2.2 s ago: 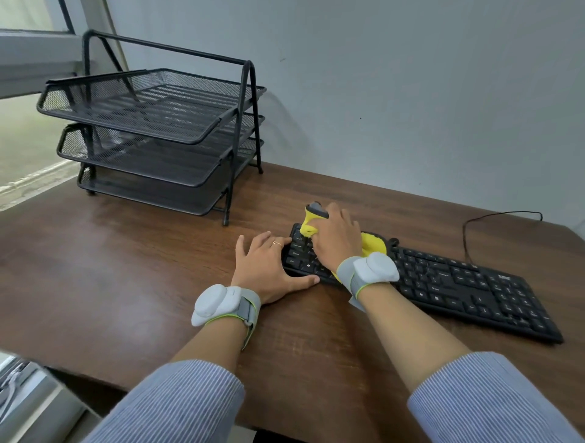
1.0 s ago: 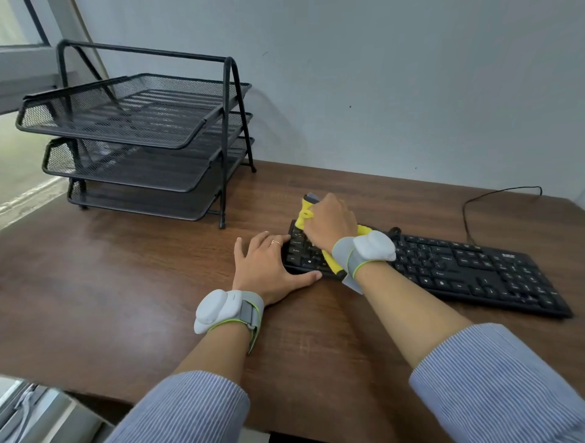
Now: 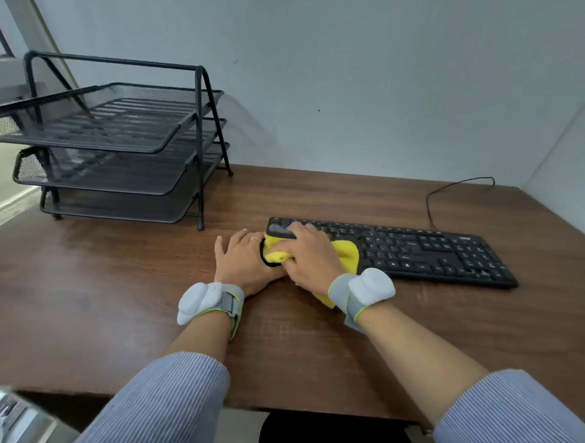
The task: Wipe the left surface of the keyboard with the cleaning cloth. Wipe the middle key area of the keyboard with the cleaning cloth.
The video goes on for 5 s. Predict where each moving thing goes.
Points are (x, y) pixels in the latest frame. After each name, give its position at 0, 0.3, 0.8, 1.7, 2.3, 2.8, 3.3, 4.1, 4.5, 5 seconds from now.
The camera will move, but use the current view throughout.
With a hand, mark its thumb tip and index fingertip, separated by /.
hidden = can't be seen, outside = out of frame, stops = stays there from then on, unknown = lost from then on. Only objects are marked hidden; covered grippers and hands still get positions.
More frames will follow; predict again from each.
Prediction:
yellow and grey cleaning cloth: (320, 260) (370, 267) (379, 263) (363, 231) (359, 235) (356, 218) (350, 227) (344, 223) (327, 231) (341, 222)
left hand: (290, 262)/(264, 231) (297, 263)/(266, 231) (292, 225)/(289, 217) (295, 237)/(292, 222) (296, 237)/(292, 222) (296, 238)/(292, 223) (296, 237)/(287, 219) stops
right hand: (283, 253)/(271, 249) (332, 257)/(321, 256) (342, 246)/(344, 254) (332, 225)/(322, 221) (325, 226)/(317, 217) (324, 220)/(308, 211) (321, 220)/(307, 216) (316, 215)/(300, 212) (305, 213)/(298, 212) (313, 212)/(302, 208)

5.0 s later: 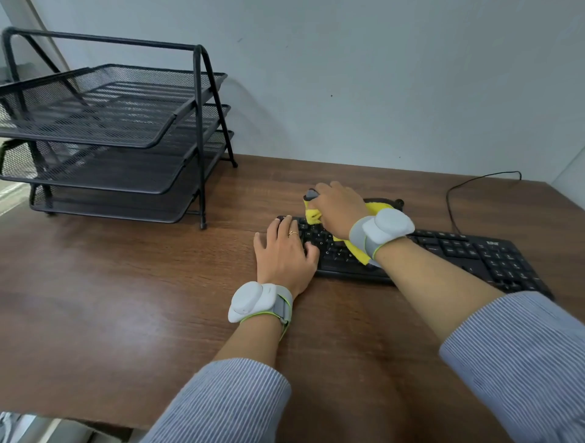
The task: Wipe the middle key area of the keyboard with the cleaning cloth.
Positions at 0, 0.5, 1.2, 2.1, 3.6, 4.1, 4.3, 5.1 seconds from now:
yellow and grey cleaning cloth: (355, 223) (352, 223) (349, 231) (360, 229) (375, 236) (389, 250) (377, 256) (378, 253)
right hand: (323, 211)/(311, 206) (325, 210)/(310, 204) (332, 212)/(326, 215) (336, 212)/(322, 211) (357, 212)/(340, 213) (373, 222)/(367, 216) (356, 230)/(344, 219) (346, 239)/(327, 236)

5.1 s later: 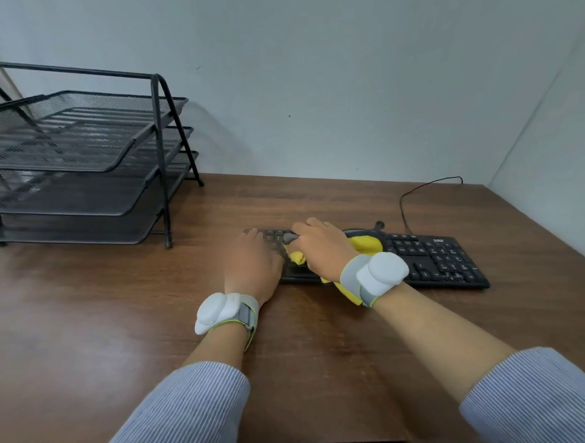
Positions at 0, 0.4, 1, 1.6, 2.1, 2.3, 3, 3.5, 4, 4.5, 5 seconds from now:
yellow and grey cleaning cloth: (338, 258) (346, 270) (419, 297) (388, 259) (425, 275) (420, 264) (424, 277) (413, 273) (414, 280) (426, 282) (490, 319)
left hand: (270, 250)/(259, 233) (269, 252)/(259, 233) (277, 246)/(272, 224) (352, 235)/(346, 240) (388, 239)/(373, 227) (390, 244)/(377, 228) (388, 284)/(347, 232) (385, 284)/(339, 235) stops
right hand: (308, 247)/(291, 246) (322, 250)/(307, 242) (389, 258)/(384, 261) (365, 232)/(361, 226) (411, 241)/(407, 236) (403, 240)/(398, 233) (394, 253)/(377, 249) (374, 256)/(358, 253) (375, 259)/(363, 259) (402, 248)/(398, 243) (463, 278)/(460, 273)

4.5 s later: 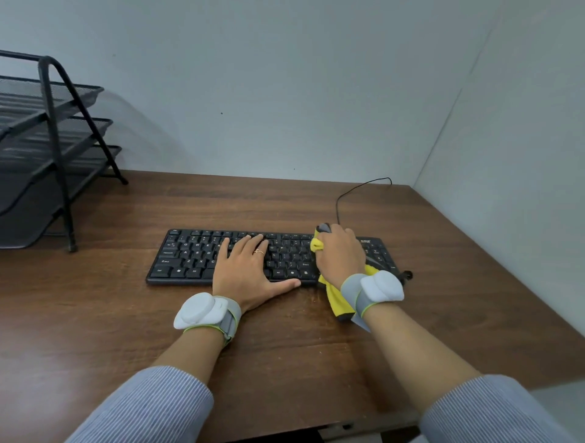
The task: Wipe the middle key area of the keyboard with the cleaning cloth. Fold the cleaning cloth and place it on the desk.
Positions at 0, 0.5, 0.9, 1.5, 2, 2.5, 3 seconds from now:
yellow and grey cleaning cloth: (344, 276) (396, 307) (345, 339) (286, 339) (282, 338) (283, 337) (278, 336)
left hand: (300, 279)/(266, 235) (301, 279)/(266, 237) (270, 243)/(267, 238) (266, 307)/(253, 267) (276, 322)/(274, 290) (280, 320)/(282, 290) (270, 316)/(252, 284)
right hand: (323, 244)/(320, 239) (375, 270)/(374, 266) (300, 306)/(300, 303) (307, 305)/(297, 278) (286, 319)/(290, 289) (290, 317)/(289, 291) (286, 319)/(300, 287)

